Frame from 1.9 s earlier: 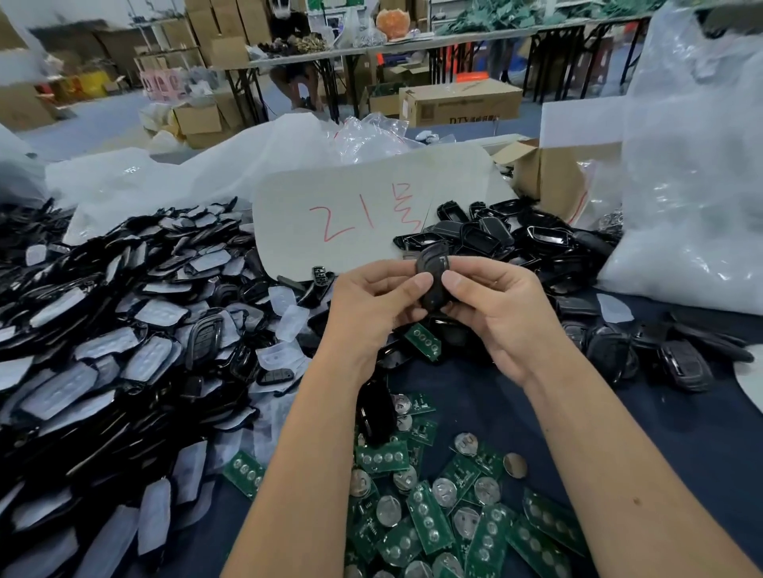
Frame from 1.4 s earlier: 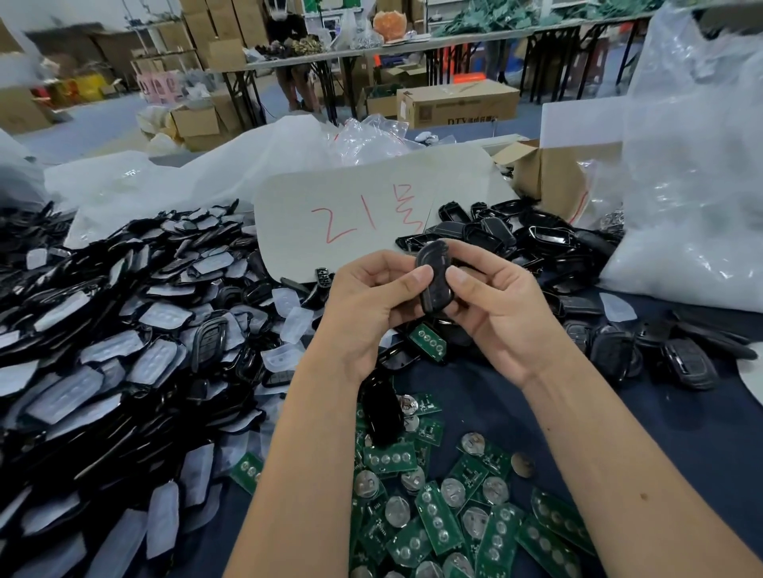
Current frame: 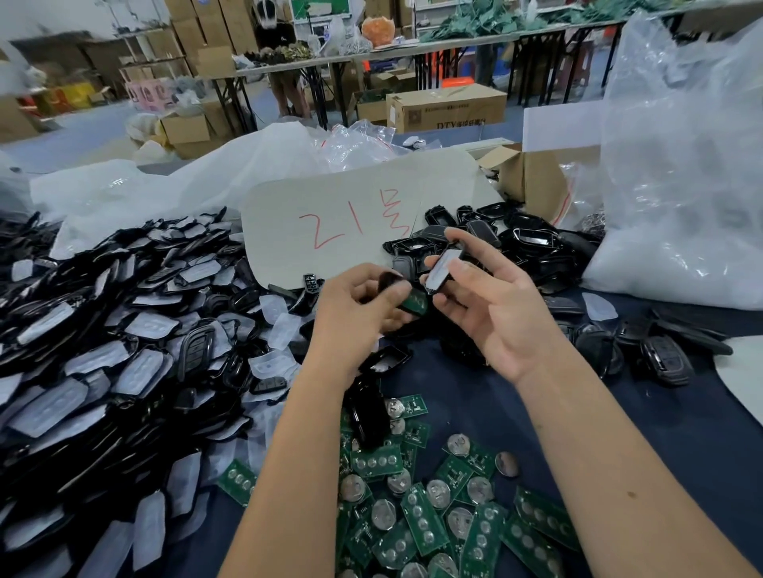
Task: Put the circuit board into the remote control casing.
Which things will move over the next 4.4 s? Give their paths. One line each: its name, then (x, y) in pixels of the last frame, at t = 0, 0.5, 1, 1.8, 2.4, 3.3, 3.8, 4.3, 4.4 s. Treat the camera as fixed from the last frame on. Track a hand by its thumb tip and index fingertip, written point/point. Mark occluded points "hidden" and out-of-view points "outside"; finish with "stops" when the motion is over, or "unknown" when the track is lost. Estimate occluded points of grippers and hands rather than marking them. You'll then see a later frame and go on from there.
black remote cover with button pad: (444, 268) (430, 286) (431, 285) (440, 284) (428, 295) (408, 298) (409, 298) (411, 288) (410, 286)
black remote casing with circuit board: (405, 294) (393, 294) (400, 281) (428, 291) (424, 300) (407, 302) (409, 302) (410, 293) (410, 291)
left hand: (405, 289)/(402, 287) (395, 289)/(404, 284) (401, 293)/(403, 288) (439, 314)/(439, 293) (416, 316)/(423, 300) (384, 283)/(398, 290) (389, 289)/(399, 286) (398, 290)/(403, 275) (399, 290)/(402, 271)
right hand: (448, 266)/(443, 234) (438, 284)/(429, 252) (437, 285)/(433, 254) (426, 285)/(449, 259) (431, 289)/(427, 271) (417, 313)/(416, 277) (419, 318)/(416, 282) (426, 283)/(418, 273) (427, 282)/(419, 272)

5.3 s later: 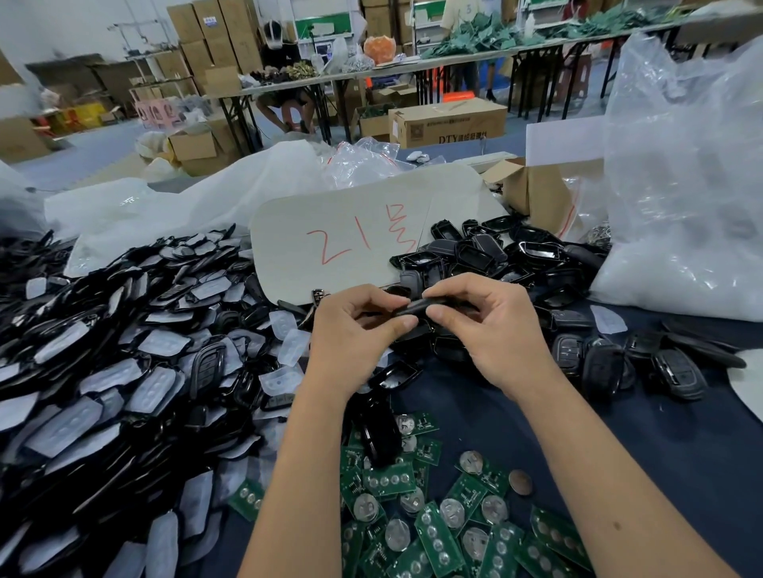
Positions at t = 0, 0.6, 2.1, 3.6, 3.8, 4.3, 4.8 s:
black remote cover with button pad: (422, 306) (426, 315) (424, 307) hidden hidden (589, 363) (589, 363)
black remote casing with circuit board: (422, 311) (425, 318) (424, 312) hidden hidden (589, 367) (589, 367)
black remote casing: hidden hidden hidden (506, 294) (448, 306) (355, 312) (383, 307)
left hand: (413, 321)/(407, 306) (424, 330)/(413, 312) (434, 325)/(425, 306) (470, 320)/(468, 316) (421, 289)/(427, 298) (331, 331)/(354, 309) (355, 321)/(369, 307)
right hand: (430, 310)/(426, 295) (434, 303)/(431, 276) (435, 292)/(446, 322) (485, 309)/(496, 279) (436, 321)/(444, 285) (408, 436)/(402, 410) (414, 334)/(426, 328)

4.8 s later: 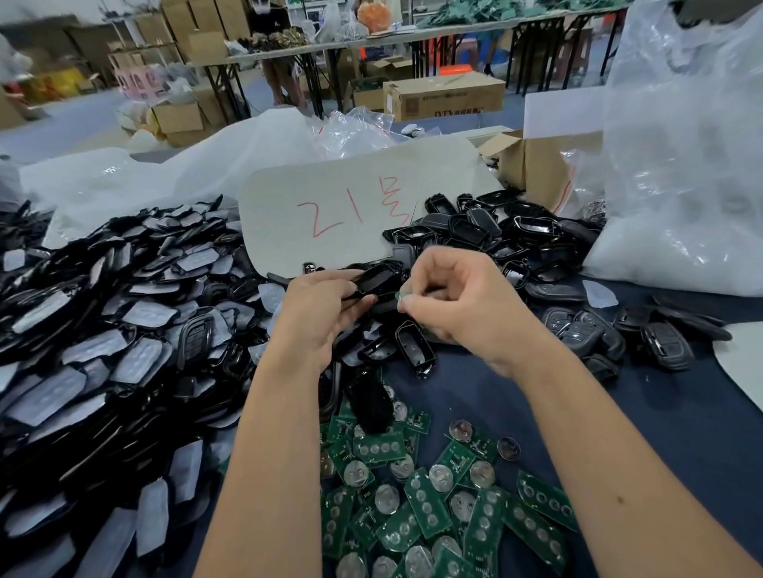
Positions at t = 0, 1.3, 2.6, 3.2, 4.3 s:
black remote casing: (374, 280) (399, 294) (404, 284) (392, 286) (45, 289)
green circuit board: (407, 292) (414, 286) (413, 284) (392, 294) (72, 290)
left hand: (347, 293)/(360, 279) (389, 294)/(397, 288) (406, 289)/(395, 283) (385, 294)/(380, 287) (46, 284)/(50, 266)
right hand: (405, 305)/(418, 298) (422, 273)/(428, 275) (419, 272)/(431, 278) (399, 285)/(399, 282) (150, 356)/(127, 366)

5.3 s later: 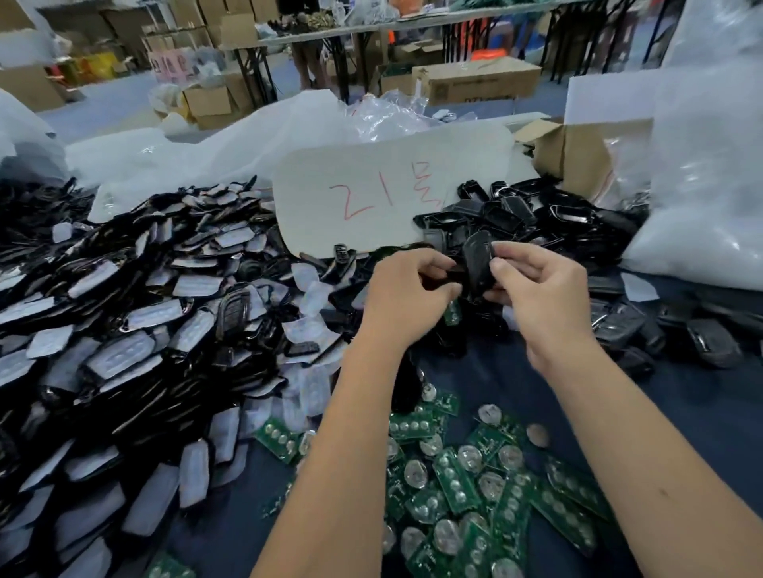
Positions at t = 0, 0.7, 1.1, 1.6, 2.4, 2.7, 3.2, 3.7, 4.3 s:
black remote casing: (448, 305) (458, 318) (458, 318) (458, 318) (429, 264) (432, 267) (451, 256) (474, 274) (474, 277)
green circuit board: (452, 312) (459, 318) (459, 318) (459, 318) (431, 267) (434, 268) (451, 256) hidden hidden
black remote cover with button pad: (478, 261) (468, 267) (461, 261) (483, 255) (477, 265) (473, 267) (474, 267) (482, 260) (478, 270)
left hand: (457, 286)/(457, 269) (460, 268)/(464, 261) (455, 278)/(448, 274) (465, 261)/(455, 271) (433, 260)/(444, 248) (438, 264)/(445, 251) (462, 272)/(451, 270) (462, 283)/(479, 268) (465, 293)/(472, 287)
right hand: (494, 264)/(490, 250) (485, 271)/(482, 242) (448, 285)/(469, 245) (468, 274)/(488, 233) (486, 270)/(482, 233) (479, 276)/(479, 236) (475, 275)/(481, 236) (472, 271)/(493, 238) (476, 269)/(471, 243)

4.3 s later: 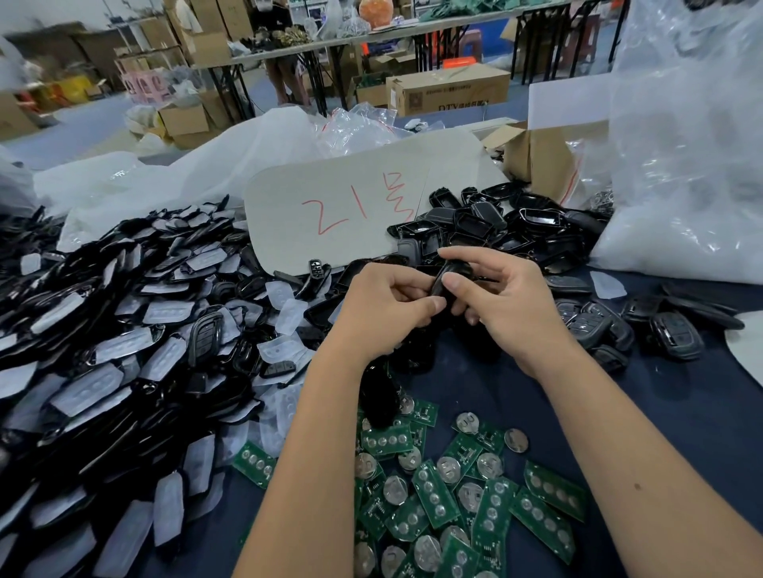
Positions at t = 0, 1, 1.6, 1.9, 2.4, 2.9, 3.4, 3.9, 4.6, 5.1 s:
black remote casing: (445, 286) (423, 290) (430, 283) (429, 273) (436, 273) (439, 286) (426, 273) (428, 282) (497, 275) (586, 297)
black remote cover with button pad: (448, 279) (423, 285) (430, 279) (429, 268) (436, 269) (439, 282) (426, 269) (428, 278) (497, 271) (586, 293)
left hand: (438, 302)/(444, 295) (407, 275)/(419, 274) (416, 280)/(425, 266) (422, 279)/(420, 259) (424, 284)/(425, 261) (426, 301)/(425, 278) (431, 290)/(419, 265) (437, 302)/(424, 278) (508, 299)/(488, 285) (470, 288)/(470, 281)
right hand: (447, 277)/(440, 253) (432, 304)/(429, 266) (447, 274)/(439, 265) (450, 270)/(443, 256) (443, 278)/(448, 261) (431, 297)/(434, 278) (457, 259)/(447, 273) (445, 258)/(452, 295) (487, 244)/(484, 262) (567, 268)/(572, 279)

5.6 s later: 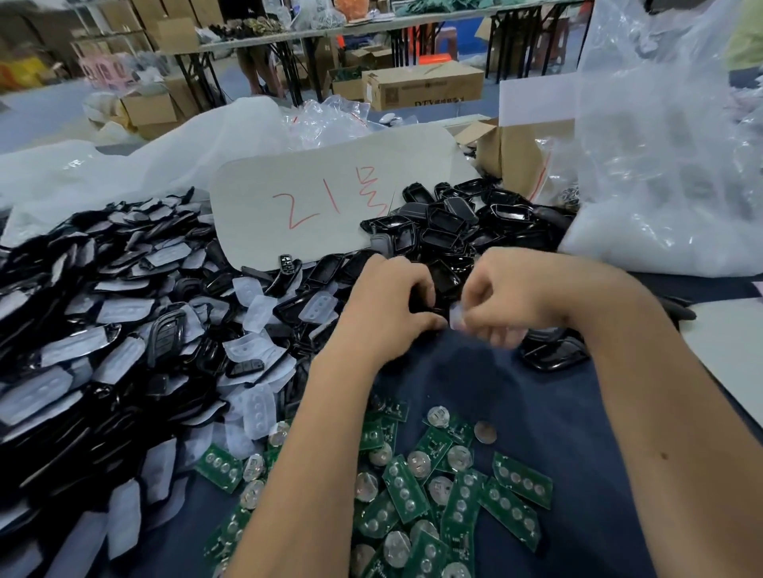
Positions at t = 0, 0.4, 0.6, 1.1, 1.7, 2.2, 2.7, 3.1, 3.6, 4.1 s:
black remote casing: (551, 309) (550, 325) (550, 325) (550, 325) (550, 325) (550, 325) (550, 325) (550, 325) hidden hidden
black remote cover with button pad: (551, 306) (550, 321) (550, 321) (550, 321) (550, 321) (550, 321) (550, 321) (550, 321) hidden hidden
black remote casing: hidden (366, 273) (360, 269) (370, 274) (376, 283) (388, 279) (383, 270) (340, 244) (32, 292) outside
green circuit board: (449, 425) (452, 433) (457, 421) (400, 272) (391, 276) (392, 277) (382, 275) (343, 245) (55, 293) outside
left hand: (446, 322)/(431, 304) (352, 259)/(364, 255) (336, 259)/(359, 254) (358, 275)/(358, 273) (363, 277)/(374, 275) (379, 284)/(372, 273) (371, 282)/(367, 270) (338, 251)/(324, 244) (22, 273)/(10, 279) outside
right hand: (459, 323)/(473, 335) (413, 435)/(448, 409) (436, 398)/(450, 402) (403, 263)/(401, 259) (393, 266)/(405, 263) (388, 267)/(406, 268) (385, 269)/(392, 268) (346, 247)/(347, 247) (151, 349)/(143, 332) (110, 363)/(84, 373)

